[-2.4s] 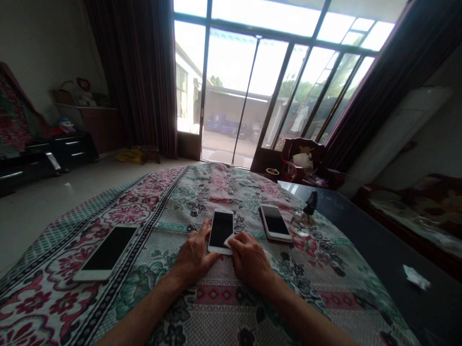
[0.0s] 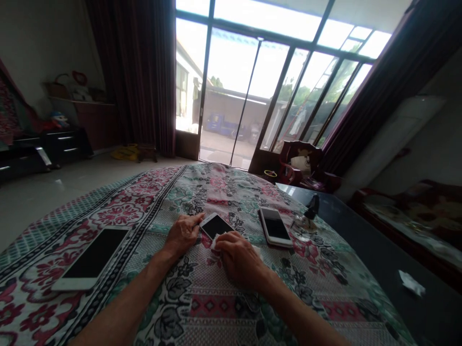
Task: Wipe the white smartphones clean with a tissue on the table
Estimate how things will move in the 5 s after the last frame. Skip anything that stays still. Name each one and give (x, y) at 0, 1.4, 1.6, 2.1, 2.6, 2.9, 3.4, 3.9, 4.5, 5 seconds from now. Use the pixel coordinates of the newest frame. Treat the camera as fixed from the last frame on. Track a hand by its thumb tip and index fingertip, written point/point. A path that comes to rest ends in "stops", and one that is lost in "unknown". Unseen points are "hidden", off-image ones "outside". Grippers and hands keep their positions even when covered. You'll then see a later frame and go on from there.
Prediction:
large white smartphone: (219, 231) (224, 240) (224, 240) (223, 239) (223, 234) (214, 232) (215, 231) (215, 230) (227, 227) (217, 230)
folded white tissue: (215, 243) (237, 233) (237, 233) (235, 247) (234, 231) (218, 225) (220, 227) (218, 234) (218, 228) (219, 223)
left hand: (196, 225)/(205, 213) (212, 247)/(219, 215) (213, 248)/(219, 215) (213, 251)/(217, 213) (214, 245)/(215, 210) (213, 243)/(215, 208) (209, 241)/(214, 208) (208, 241)/(214, 208) (208, 242)/(214, 209) (213, 241)/(215, 209)
right hand: (224, 249)/(213, 252) (245, 242)/(235, 239) (245, 242)/(235, 239) (243, 255)/(234, 257) (241, 240)/(230, 237) (223, 234)/(214, 229) (225, 235)/(216, 231) (223, 238)/(218, 240) (216, 244)/(205, 242) (222, 233)/(216, 223)

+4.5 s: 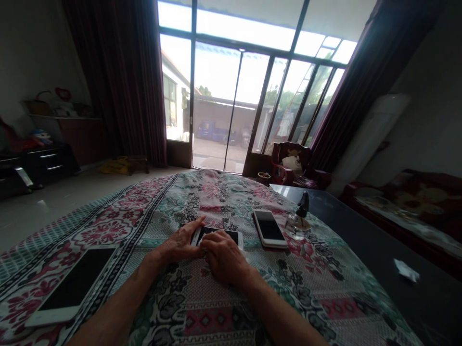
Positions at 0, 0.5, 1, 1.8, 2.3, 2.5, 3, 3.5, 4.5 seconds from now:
large white smartphone: (220, 234) (210, 238) (225, 232) (226, 233) (220, 234) (216, 236) (207, 240) stops
folded white tissue: (211, 235) (211, 230) (204, 240) (202, 238) (195, 237) (193, 241) (207, 237) (204, 239) (208, 238)
left hand: (202, 251)/(206, 216) (207, 250)/(207, 216) (207, 248)/(206, 218) (199, 250)/(205, 218) (193, 252)/(200, 218) (188, 254)/(196, 219) stops
right hand: (209, 252)/(198, 251) (215, 240)/(208, 231) (209, 247)/(201, 243) (206, 249)/(198, 241) (196, 255)/(191, 243) (195, 258)/(189, 247) (211, 252)/(204, 238) (209, 252)/(200, 242) (210, 256)/(201, 242)

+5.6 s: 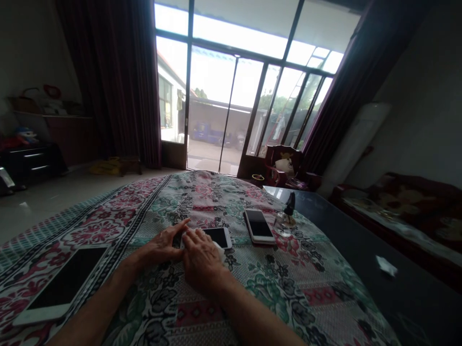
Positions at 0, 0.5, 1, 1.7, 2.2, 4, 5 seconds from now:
large white smartphone: (211, 236) (202, 242) (209, 246) (212, 244) (215, 237) (259, 223) (259, 223)
small white smartphone: (65, 282) (65, 282) (65, 282) (65, 282) (65, 282) (65, 282) (81, 272)
folded white tissue: (219, 252) (220, 229) (227, 228) (218, 228) (225, 246) (242, 222) (113, 247)
left hand: (186, 251)/(190, 219) (184, 255)/(192, 221) (199, 243)/(199, 234) (209, 241)/(208, 238) (207, 233)/(207, 229) unknown
right hand: (186, 252)/(182, 236) (228, 237)/(219, 226) (232, 234)/(225, 223) (226, 237)/(217, 226) (237, 244)/(225, 240) (248, 226)/(241, 219) (112, 257)/(114, 241)

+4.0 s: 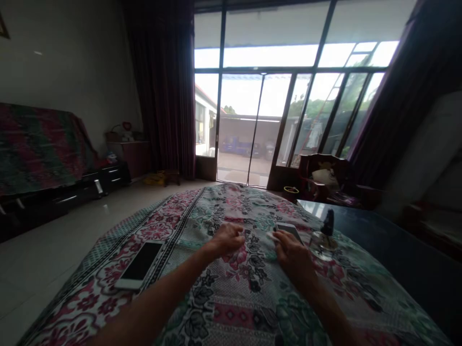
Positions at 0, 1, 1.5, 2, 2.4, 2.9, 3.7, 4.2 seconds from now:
small white smartphone: (141, 263) (149, 259) (231, 264) (241, 268) (241, 267) (239, 268) (240, 268) (239, 262)
folded white tissue: (272, 236) (166, 244) (241, 247) (257, 282) (257, 282) (241, 250) (237, 247) (237, 265)
right hand: (278, 241)/(271, 234) (166, 253)/(167, 240) (241, 255)/(237, 244) (256, 254)/(250, 242) (253, 250)/(248, 247) (246, 256)/(238, 255) (240, 247)/(236, 253) (241, 273)/(234, 279)

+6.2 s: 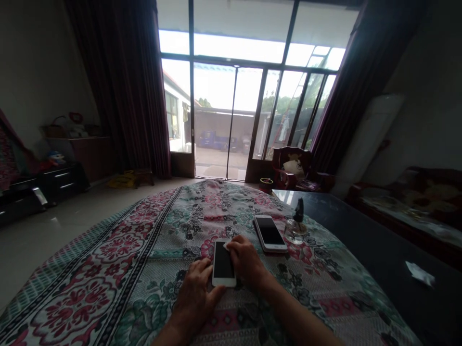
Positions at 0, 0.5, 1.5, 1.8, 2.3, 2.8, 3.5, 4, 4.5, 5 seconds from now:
folded white tissue: (227, 245) (231, 254) (227, 275) (219, 274) (224, 250) (222, 259) (227, 276) (224, 247) (227, 273) (234, 252)
right hand: (232, 249)/(225, 252) (237, 260)/(228, 260) (234, 285)/(226, 286) (226, 279)/(220, 282) (228, 257)/(223, 259) (226, 266)/(222, 270) (231, 286)/(223, 288) (227, 247)/(223, 251) (234, 285)/(224, 285) (239, 260)/(230, 258)

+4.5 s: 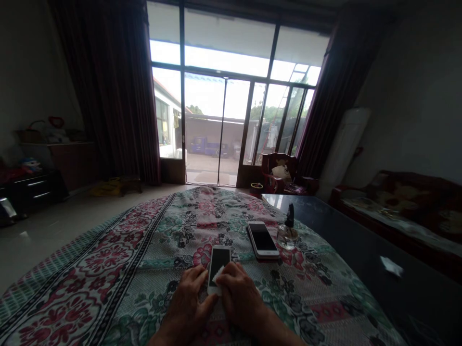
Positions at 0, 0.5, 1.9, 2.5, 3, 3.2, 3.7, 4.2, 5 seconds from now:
folded white tissue: (218, 276) (225, 255) (218, 281) (214, 252) (215, 277) (213, 279) (214, 282) (222, 281) (221, 270)
left hand: (213, 292)/(214, 275) (215, 292)/(216, 274) (215, 291)/(214, 273) (215, 290)/(214, 274) (205, 291)/(212, 278) (203, 287)/(211, 278) (204, 287)/(212, 276) (207, 288)/(209, 271) (214, 293)/(206, 266)
right hand: (225, 287)/(215, 288) (230, 262)/(221, 261) (227, 297)/(215, 292) (217, 260)/(210, 260) (223, 288)/(211, 288) (221, 292)/(209, 291) (223, 294)/(213, 298) (227, 292)/(222, 300) (227, 280)/(219, 279)

